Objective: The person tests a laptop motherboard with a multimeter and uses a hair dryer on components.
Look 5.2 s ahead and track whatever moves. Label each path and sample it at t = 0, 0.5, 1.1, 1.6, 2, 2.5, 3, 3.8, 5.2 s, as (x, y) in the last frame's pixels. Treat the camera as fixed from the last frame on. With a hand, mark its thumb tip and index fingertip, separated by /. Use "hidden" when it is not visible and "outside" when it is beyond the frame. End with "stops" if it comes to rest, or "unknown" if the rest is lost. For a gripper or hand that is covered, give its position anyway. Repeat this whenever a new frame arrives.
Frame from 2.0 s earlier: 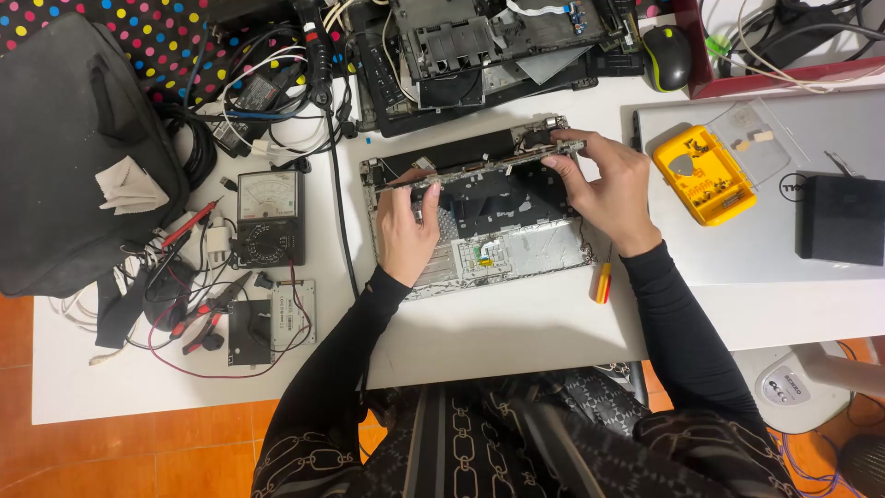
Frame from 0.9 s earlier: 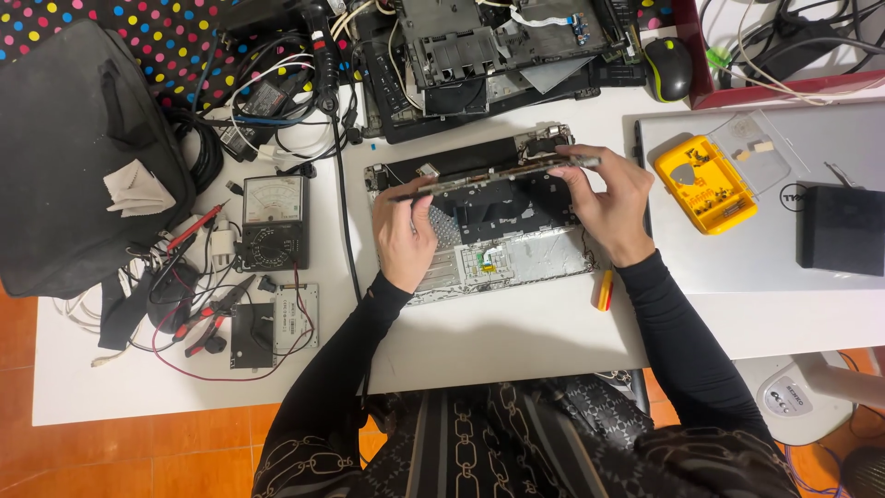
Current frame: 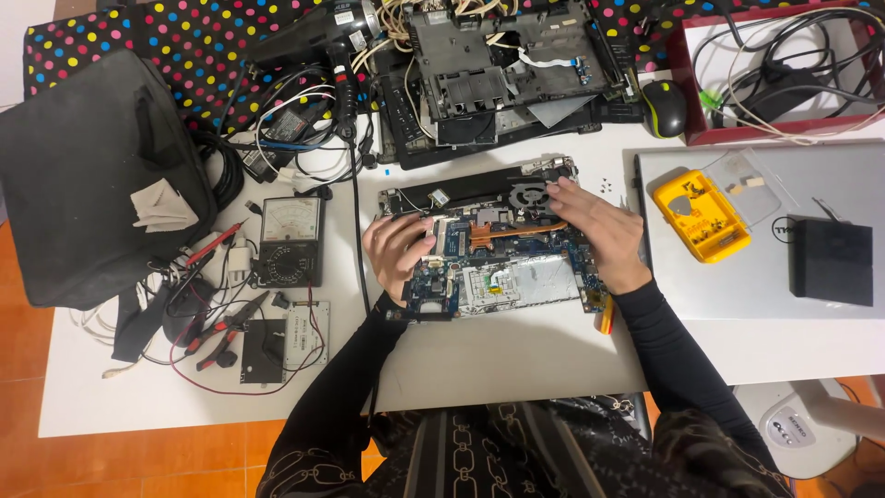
blue laptop motherboard: (495, 242) (492, 241) (493, 237) (493, 234) (490, 230) (493, 235) (495, 232) (509, 226) (497, 197)
left hand: (442, 250)/(431, 237) (431, 237)/(432, 239) (432, 234)/(432, 239) (431, 234)/(433, 238) (441, 253)/(428, 235) (437, 241)/(432, 238) (446, 250)/(435, 238) (448, 240)/(438, 216) (450, 214)/(448, 191)
right hand: (567, 214)/(555, 202) (560, 214)/(553, 207) (557, 219)/(553, 208) (553, 220)/(549, 208) (555, 214)/(548, 207) (555, 220)/(549, 211) (556, 215)/(554, 208) (589, 218)/(585, 195) (560, 196)/(574, 164)

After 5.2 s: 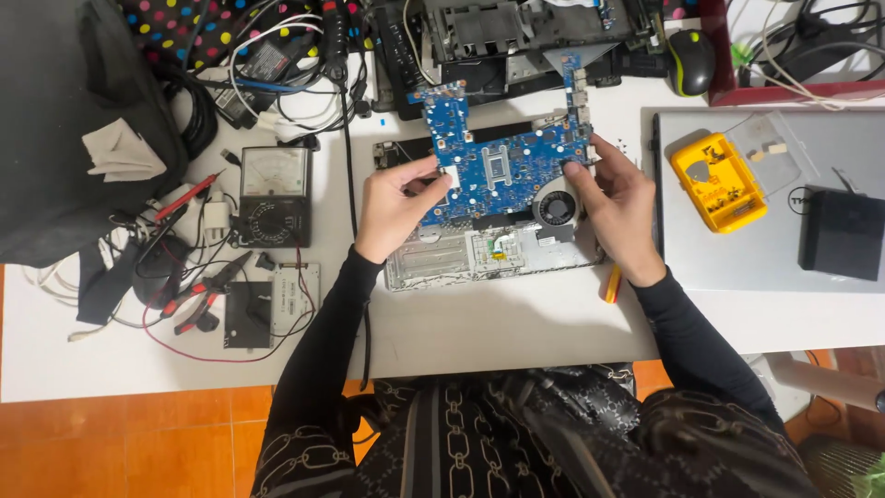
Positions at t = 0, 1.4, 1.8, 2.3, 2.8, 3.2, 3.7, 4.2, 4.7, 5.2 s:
blue laptop motherboard: (501, 166) (486, 210) (473, 214) (474, 211) (477, 220) (479, 222) (477, 222) (476, 221) (481, 235) (497, 239)
left hand: (449, 183)/(447, 157) (464, 277)/(457, 254) (467, 292)/(453, 262) (463, 291)/(458, 263) (470, 286)/(464, 265) (473, 296)/(467, 269) (467, 292)/(466, 267) (480, 307)/(472, 274) (425, 323)/(428, 284) (289, 355)/(281, 335)
right hand: (569, 169)/(586, 134) (546, 150)/(540, 130) (510, 143)/(499, 127) (502, 144)/(493, 129) (498, 152)/(487, 133) (493, 154)/(482, 136) (487, 158)/(477, 141) (486, 162)/(478, 136) (469, 198)/(463, 176) (283, 240)/(279, 226)

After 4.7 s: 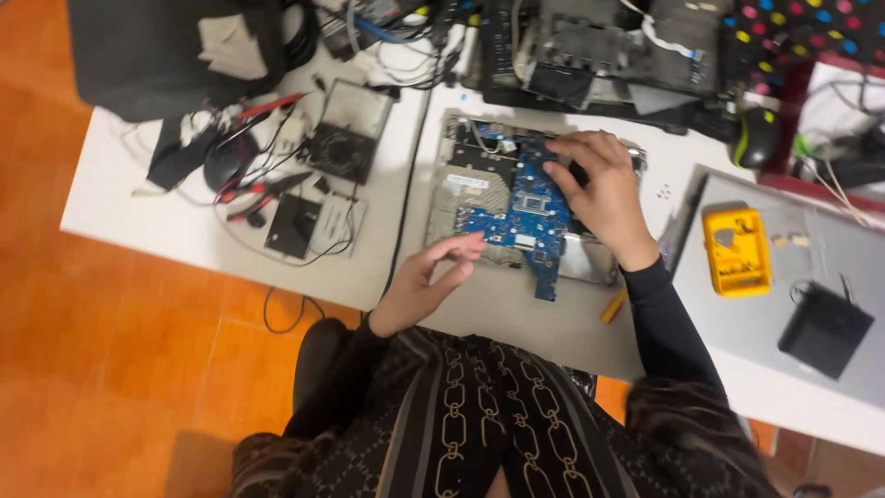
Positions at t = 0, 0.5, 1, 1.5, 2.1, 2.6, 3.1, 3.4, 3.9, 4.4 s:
red multimeter probe: (272, 105) (272, 105) (280, 130) (275, 124) (521, 128) (708, 258) (641, 205) (605, 190) (606, 169) (590, 176)
black multimeter probe: (243, 130) (243, 130) (246, 141) (248, 151) (278, 145) (499, 150) (523, 150) stops
left hand: (470, 269)/(482, 236) (330, 257)/(327, 237) (216, 191)/(204, 171) (253, 161)/(244, 154) (268, 204)/(283, 182) (500, 163)/(528, 133) (538, 155)/(541, 145) stops
right hand: (549, 168)/(552, 146) (360, 147)/(358, 132) (311, 138)/(309, 136) (308, 127)/(307, 121) (511, 118)/(518, 107) (671, 223)/(683, 226) (629, 196)/(628, 191) (591, 190)/(589, 172) (594, 169)/(591, 157) (575, 178)/(574, 165)

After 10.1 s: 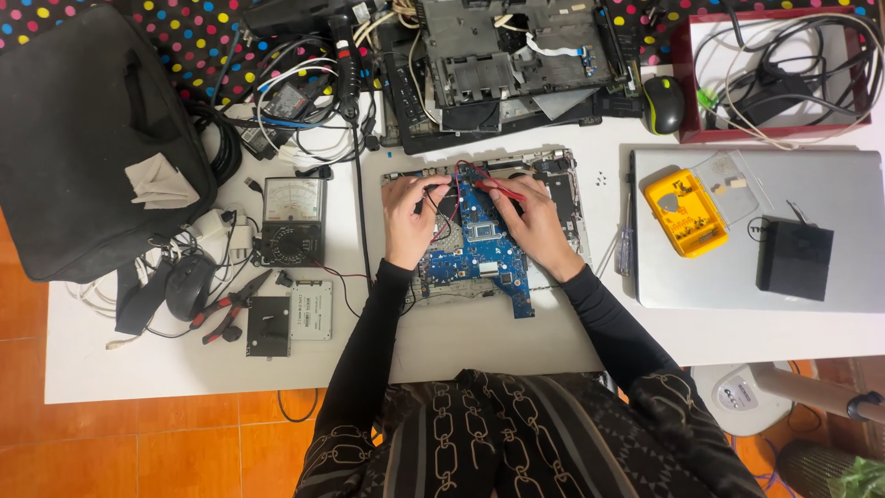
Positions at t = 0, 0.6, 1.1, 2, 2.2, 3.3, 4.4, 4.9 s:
red multimeter probe: (503, 191) (504, 191) (504, 191) (497, 192) (498, 193) (497, 193) (496, 194) (557, 171)
right hand: (494, 195)/(489, 180) (495, 195)/(489, 181) (493, 196)/(489, 182) (490, 198)/(487, 181) (491, 197)/(488, 181) (491, 200)/(488, 183) (491, 201)/(486, 185) (549, 173)/(543, 160)

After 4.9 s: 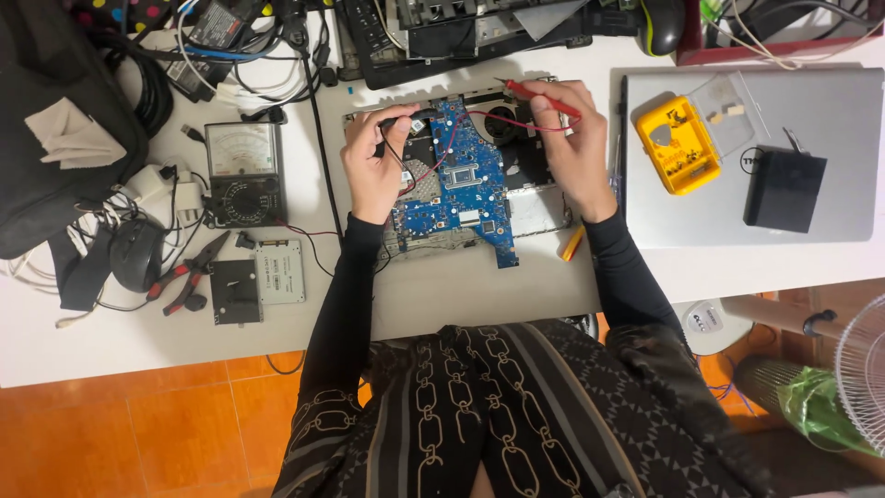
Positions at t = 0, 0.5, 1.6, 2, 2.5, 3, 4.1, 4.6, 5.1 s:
red multimeter probe: (543, 100) (544, 118) (485, 128) (446, 142) (445, 142) (447, 140) (461, 134) (460, 134) (472, 126)
black multimeter probe: (394, 120) (408, 120) (359, 118) (377, 131) (380, 133) (381, 134) (396, 132) stops
left hand: (408, 119)/(410, 109) (424, 122)/(425, 113) (374, 116)/(372, 110) (393, 134)/(387, 120) (392, 135)/(389, 124) (394, 137)/(391, 126) (401, 135)/(403, 120) (404, 135)/(404, 121) (393, 136)/(401, 118)
right hand: (534, 103)/(528, 86) (538, 117)/(528, 110) (480, 133)/(474, 114) (444, 155)/(430, 129) (445, 156)/(429, 128) (444, 151)/(431, 126) (457, 146)/(448, 124) (456, 145)/(450, 123) (469, 135)/(462, 115)

